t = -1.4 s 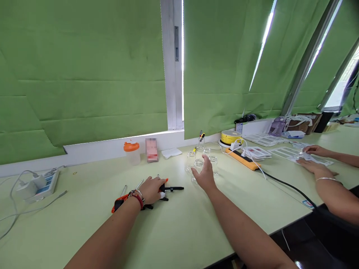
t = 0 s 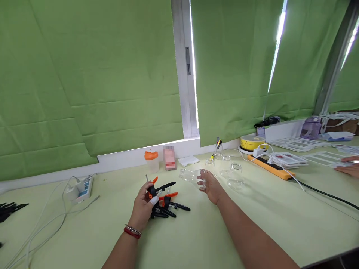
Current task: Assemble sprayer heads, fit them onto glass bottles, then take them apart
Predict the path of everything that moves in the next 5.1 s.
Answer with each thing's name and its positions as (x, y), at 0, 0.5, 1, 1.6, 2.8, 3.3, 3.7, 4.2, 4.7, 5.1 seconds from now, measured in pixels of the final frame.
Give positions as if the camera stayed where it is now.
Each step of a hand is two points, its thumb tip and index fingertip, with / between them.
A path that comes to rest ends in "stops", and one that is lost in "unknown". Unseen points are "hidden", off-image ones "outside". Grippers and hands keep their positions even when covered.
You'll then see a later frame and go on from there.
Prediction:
black and orange sprayer head: (156, 188) (163, 196) (168, 198) (167, 198) (168, 203) (167, 202) (165, 202) stops
clear glass bottle: (193, 177) (187, 191) (183, 196) (183, 196) (184, 202) (182, 201) stops
left hand: (159, 195)/(154, 185) (165, 204)/(161, 192) (169, 208)/(166, 194) (169, 208)/(166, 194) (171, 212)/(169, 197) (171, 211)/(168, 197) stops
right hand: (201, 172)/(201, 171) (194, 179)/(192, 180) (189, 184)/(187, 185) (188, 185)/(187, 185) (187, 191)/(187, 191) (190, 183)/(185, 188) (189, 193)/(184, 185) (189, 186)/(184, 196) (189, 193)/(184, 185) (189, 188)/(184, 193)

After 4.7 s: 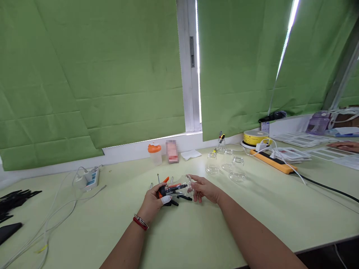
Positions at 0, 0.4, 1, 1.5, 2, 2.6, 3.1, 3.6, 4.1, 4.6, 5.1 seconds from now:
clear glass bottle: (182, 188) (183, 188) (183, 189) (183, 187) (184, 189) (185, 190) (186, 194) stops
left hand: (172, 198)/(169, 185) (172, 198)/(169, 185) (173, 199)/(171, 186) (173, 197)/(170, 185) (174, 199)/(171, 186) (174, 199)/(172, 187) (174, 204)/(173, 191) (174, 202)/(172, 189) (176, 204)/(174, 189) stops
right hand: (191, 183)/(186, 176) (191, 178)/(186, 183) (192, 182)/(187, 183) (193, 185)/(187, 177) (192, 179)/(190, 187) (193, 185)/(188, 181) (193, 190)/(189, 186) (193, 190)/(188, 183) (193, 179)/(193, 192) (195, 191)/(190, 183) (194, 186)/(190, 182)

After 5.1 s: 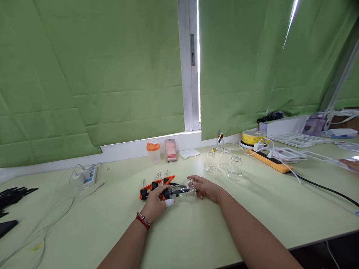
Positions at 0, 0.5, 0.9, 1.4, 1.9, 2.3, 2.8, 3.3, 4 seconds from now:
right hand: (193, 184)/(188, 180) (191, 181)/(190, 189) (194, 189)/(189, 180) (193, 184)/(189, 182) (192, 185)/(190, 188) (194, 193)/(189, 179) (192, 184)/(190, 188) (192, 188)/(190, 186) (193, 191)/(189, 184)

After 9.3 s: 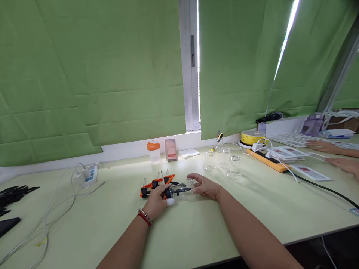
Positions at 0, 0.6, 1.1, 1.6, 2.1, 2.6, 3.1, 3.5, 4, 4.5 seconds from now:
black and orange sprayer head: (171, 192) (171, 192) (171, 191) (164, 179) (119, 177) (114, 179) stops
clear glass bottle: (186, 190) (186, 190) (186, 190) (180, 189) (129, 180) (120, 190) (119, 194) stops
black and orange sprayer head: (168, 179) (168, 179) (168, 179) (168, 179) (168, 179) (168, 179) (168, 179) (170, 180) (171, 181) (161, 174)
clear glass bottle: (210, 162) (210, 162) (210, 162) (210, 162) (210, 162) (210, 162) (207, 160) (206, 161) (201, 164) (196, 169)
left hand: (174, 201)/(173, 186) (175, 201)/(175, 186) (175, 201)/(175, 186) (174, 191)/(170, 177) (134, 178)/(124, 176) (125, 183)/(115, 185) (142, 177)/(123, 169) (166, 185)/(169, 174) (168, 187)/(171, 182) (164, 179)/(161, 172)
right hand: (193, 191)/(188, 179) (193, 192)/(188, 179) (193, 191)/(189, 179) (187, 198)/(181, 183) (197, 169)/(205, 160) (204, 167)/(215, 159) (204, 168)/(214, 159) (203, 169)/(211, 160) (198, 175)/(203, 164) (196, 178)/(196, 172)

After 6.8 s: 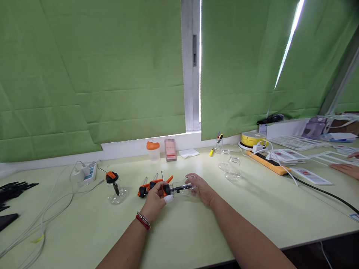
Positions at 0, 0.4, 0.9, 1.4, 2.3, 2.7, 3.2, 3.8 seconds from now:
right hand: (189, 176)/(187, 178) (189, 179)/(187, 178) (187, 178)/(186, 181) (188, 177)/(187, 184) (192, 183)/(188, 175) (192, 175)/(189, 188) (192, 180)/(188, 186) (191, 186)/(186, 178)

